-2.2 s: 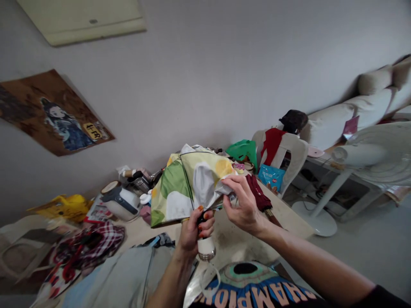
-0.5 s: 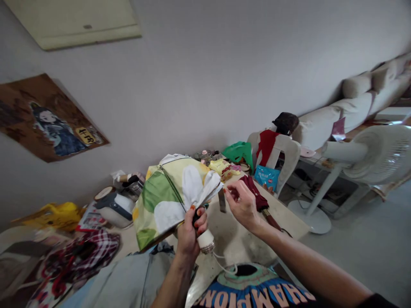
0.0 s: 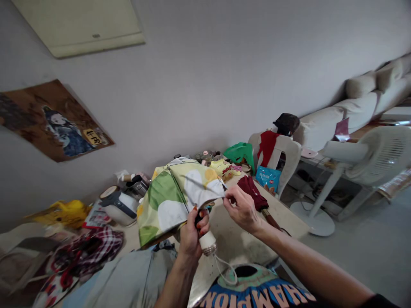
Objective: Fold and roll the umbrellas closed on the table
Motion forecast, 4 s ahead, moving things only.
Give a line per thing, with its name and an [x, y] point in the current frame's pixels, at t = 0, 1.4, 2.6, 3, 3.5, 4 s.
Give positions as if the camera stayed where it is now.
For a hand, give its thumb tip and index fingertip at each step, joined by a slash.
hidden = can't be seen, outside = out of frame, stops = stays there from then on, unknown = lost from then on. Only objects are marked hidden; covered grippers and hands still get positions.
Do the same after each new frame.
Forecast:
yellow and green floral umbrella: [184, 198] [196, 190] [196, 182] [199, 182] stops
left hand: [200, 207]/[201, 215] [193, 200]/[191, 207] [191, 194]/[190, 199] [196, 195]/[194, 199] [194, 193]/[192, 197] [198, 193]/[195, 197]
right hand: [227, 196]/[227, 202] [247, 188]/[247, 189] [224, 194]/[225, 189] [223, 197]/[221, 192] [226, 190]/[226, 187] [224, 185]/[218, 183]

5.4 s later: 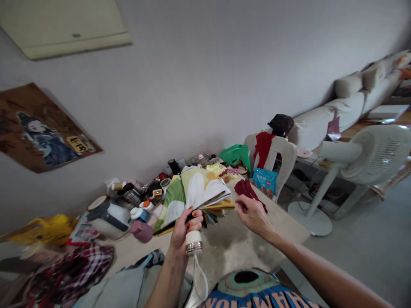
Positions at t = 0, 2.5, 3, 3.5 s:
yellow and green floral umbrella: [196, 199] hidden [201, 203] [183, 203]
right hand: [240, 207]/[236, 207] [238, 195]/[234, 182] [236, 190]/[235, 181] [244, 195]/[245, 199]

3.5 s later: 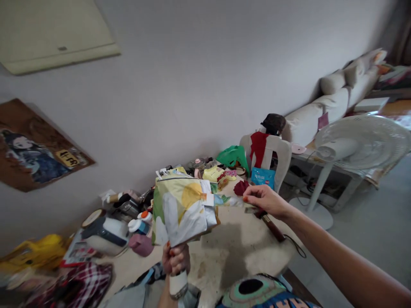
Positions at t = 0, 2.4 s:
yellow and green floral umbrella: [182, 211] [230, 215]
left hand: [169, 243]/[171, 255] [236, 251]/[231, 255]
right hand: [243, 198]/[245, 202] [235, 205]/[235, 200]

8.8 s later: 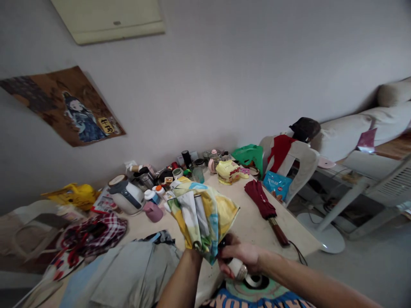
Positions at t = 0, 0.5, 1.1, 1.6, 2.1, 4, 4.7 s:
yellow and green floral umbrella: [205, 221] [212, 212] [214, 215] [214, 215] [214, 216] [236, 221] [245, 222]
right hand: [220, 256]/[218, 260] [229, 243]/[224, 239] [228, 247]/[220, 239] [222, 244]/[230, 255] unknown

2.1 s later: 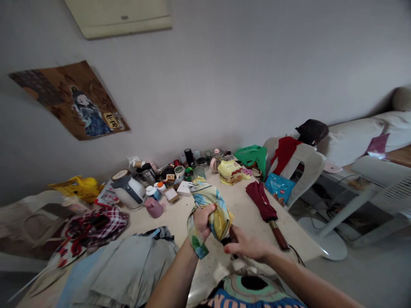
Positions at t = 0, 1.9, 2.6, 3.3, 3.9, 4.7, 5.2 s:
yellow and green floral umbrella: [214, 216] [236, 222] [245, 223] [227, 223] [226, 225] [231, 229] [220, 226]
left hand: [218, 205]/[216, 203] [247, 227]/[245, 217] [264, 240]/[245, 217] [235, 225]/[232, 214] [236, 229]/[231, 216] [238, 242]/[243, 228] [229, 231]/[227, 218]

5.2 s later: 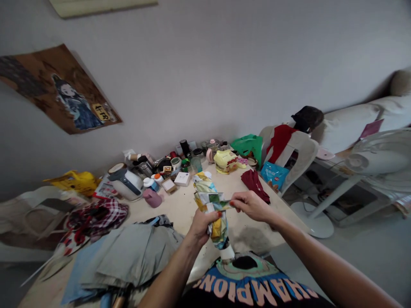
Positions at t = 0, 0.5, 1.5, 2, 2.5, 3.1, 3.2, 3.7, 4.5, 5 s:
yellow and green floral umbrella: [213, 211] [220, 210] [222, 202] [222, 204] [225, 204] [222, 200] [220, 199] [216, 198] [227, 208] [220, 203]
right hand: [232, 201]/[238, 210] [229, 202]/[233, 207] [229, 196]/[234, 199] [230, 199]/[231, 201] [233, 197]/[239, 203] [227, 191]/[233, 197] [230, 190]/[234, 197] [235, 191]/[236, 200] [232, 198]/[234, 207] [225, 187]/[230, 194]

